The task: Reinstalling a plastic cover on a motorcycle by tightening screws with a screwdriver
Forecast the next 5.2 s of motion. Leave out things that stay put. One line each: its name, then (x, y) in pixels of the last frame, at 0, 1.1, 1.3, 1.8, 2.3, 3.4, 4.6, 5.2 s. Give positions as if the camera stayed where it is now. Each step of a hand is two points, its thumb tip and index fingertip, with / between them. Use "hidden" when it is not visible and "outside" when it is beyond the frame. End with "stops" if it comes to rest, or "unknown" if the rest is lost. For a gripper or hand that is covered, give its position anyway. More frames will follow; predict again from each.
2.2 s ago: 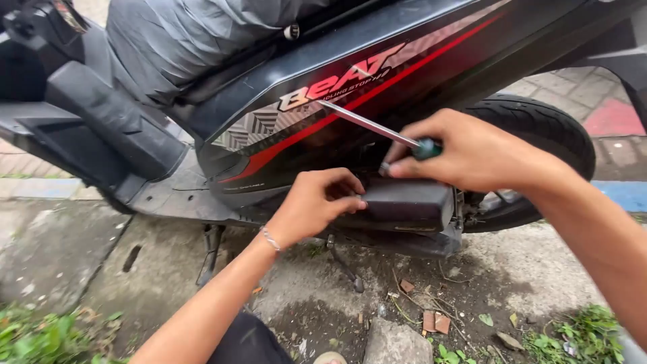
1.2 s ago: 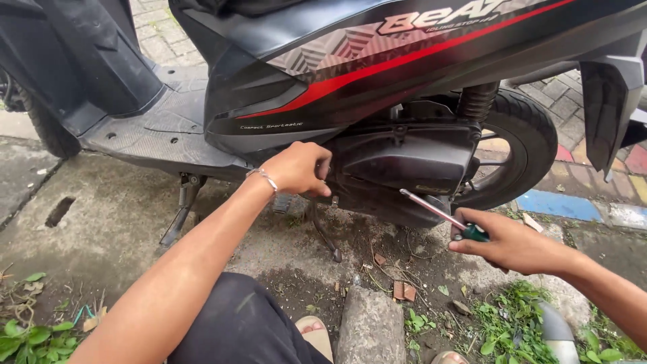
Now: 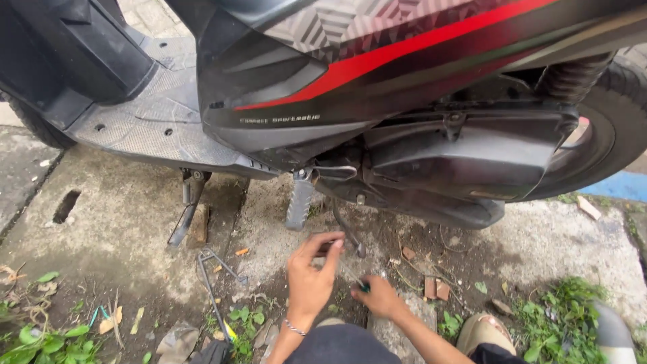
green-handled screwdriver: (364, 286) (362, 261) (363, 261) (363, 272) (363, 271) (328, 238) (332, 224) (337, 221)
small metal screw: (340, 239) (342, 191) (346, 196) (350, 199) (345, 197) (346, 187) hidden hidden
left hand: (341, 245)/(343, 236) (340, 203)/(345, 196) (343, 208)/(351, 200) (346, 208)/(353, 204) (342, 209)/(351, 202) (348, 197)/(351, 181) (363, 192)/(357, 160) (371, 182)/(360, 139)
right hand: (350, 293)/(353, 287) (359, 273)/(341, 257) (362, 276)/(343, 259) (360, 282)/(340, 267) (361, 281)/(345, 253) (322, 244)/(316, 224) (329, 242)/(332, 212) (339, 219)/(334, 203)

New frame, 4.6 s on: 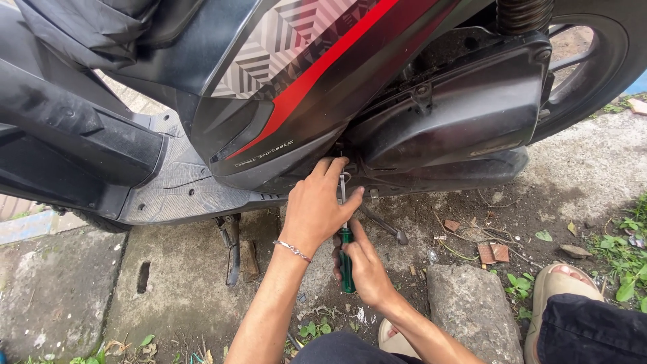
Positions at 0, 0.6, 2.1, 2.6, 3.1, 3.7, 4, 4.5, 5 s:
green-handled screwdriver: (345, 227) (345, 224) (350, 210) (348, 203) (350, 204) (347, 204) (349, 201) stops
left hand: (360, 189)/(345, 161) (365, 177)/(343, 141) (354, 198)/(342, 177) (355, 187)/(352, 192) (352, 181)/(358, 191) (354, 177)/(361, 192) (354, 179)/(363, 190) (351, 174)/(361, 192) (355, 174)/(362, 185)
right hand: (348, 245)/(344, 216) (340, 224)/(337, 208) (354, 211)/(343, 203) (344, 206)/(348, 211) (348, 228)/(346, 241) (351, 220)/(339, 216) (361, 210)/(337, 211) (348, 215)/(338, 213) (344, 226)/(336, 227)

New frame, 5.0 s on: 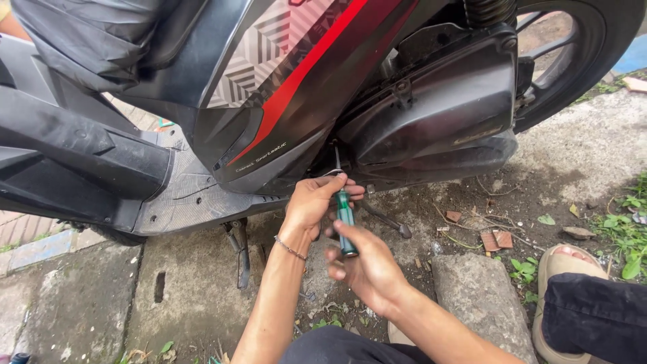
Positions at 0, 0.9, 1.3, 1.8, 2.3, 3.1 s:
right hand: (337, 223)/(331, 225) (351, 200)/(341, 208) (345, 211)/(340, 219) (350, 201)/(333, 202) (338, 226)/(324, 230) (350, 222)/(339, 223)

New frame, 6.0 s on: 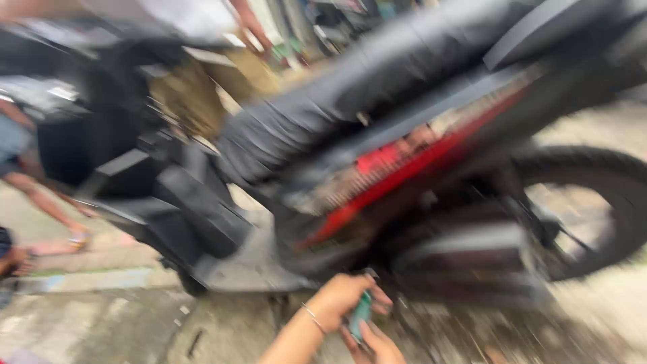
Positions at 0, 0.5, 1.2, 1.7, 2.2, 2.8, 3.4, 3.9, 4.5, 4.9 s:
left hand: (374, 282)/(382, 294) (375, 279)/(386, 290) (380, 285)/(386, 300) (382, 296)/(376, 298) (384, 289)/(383, 304) (384, 293)/(381, 302) (383, 292)/(383, 301) (381, 290)/(380, 300) (384, 290)/(385, 299) (389, 292)/(383, 301)
right hand: (363, 322)/(355, 307) (368, 327)/(364, 319) (373, 321)/(367, 319) (368, 318)/(362, 321) (361, 319)/(355, 321) (370, 314)/(365, 317) (377, 312)/(367, 317) (377, 320)/(367, 314) (378, 316)/(367, 314) (366, 321)/(362, 318)

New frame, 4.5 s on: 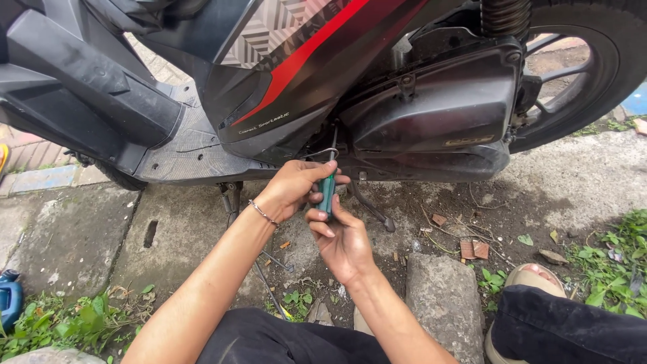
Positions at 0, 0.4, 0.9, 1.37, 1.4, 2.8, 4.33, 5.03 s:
left hand: (339, 162)/(340, 173) (345, 165)/(338, 175) (337, 166)/(338, 182) (333, 159)/(342, 179) (333, 162)/(341, 179) (348, 170)/(348, 184) (345, 162)/(337, 182) (339, 162)/(344, 175)
right hand: (333, 191)/(320, 191) (319, 199)/(314, 195) (324, 198)/(311, 195) (327, 200)/(316, 191) (329, 201)/(317, 192) (325, 197)/(323, 196) (332, 189)/(322, 189) (418, 287)/(381, 273)

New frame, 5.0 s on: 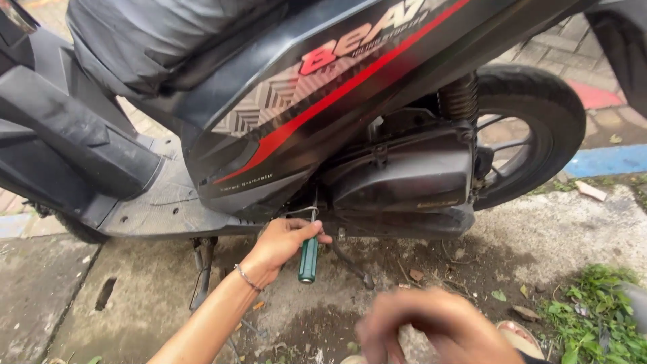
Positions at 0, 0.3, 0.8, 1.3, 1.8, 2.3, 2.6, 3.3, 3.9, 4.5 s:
left hand: (321, 223)/(325, 236) (319, 219)/(321, 229) (315, 212)/(319, 223) (318, 212)/(323, 229) (324, 222)/(326, 235) (321, 221)/(323, 241) (323, 229)/(328, 242) (324, 228)/(329, 242) (324, 222)/(330, 231) (327, 222)/(332, 231)
right hand: outside/(367, 349) outside (197, 42)/(230, 72) outside (307, 296)/(327, 300) (322, 248)/(299, 257) (322, 243)/(307, 258) (322, 249)/(311, 264) (322, 243)/(313, 250) (321, 241)/(312, 257)

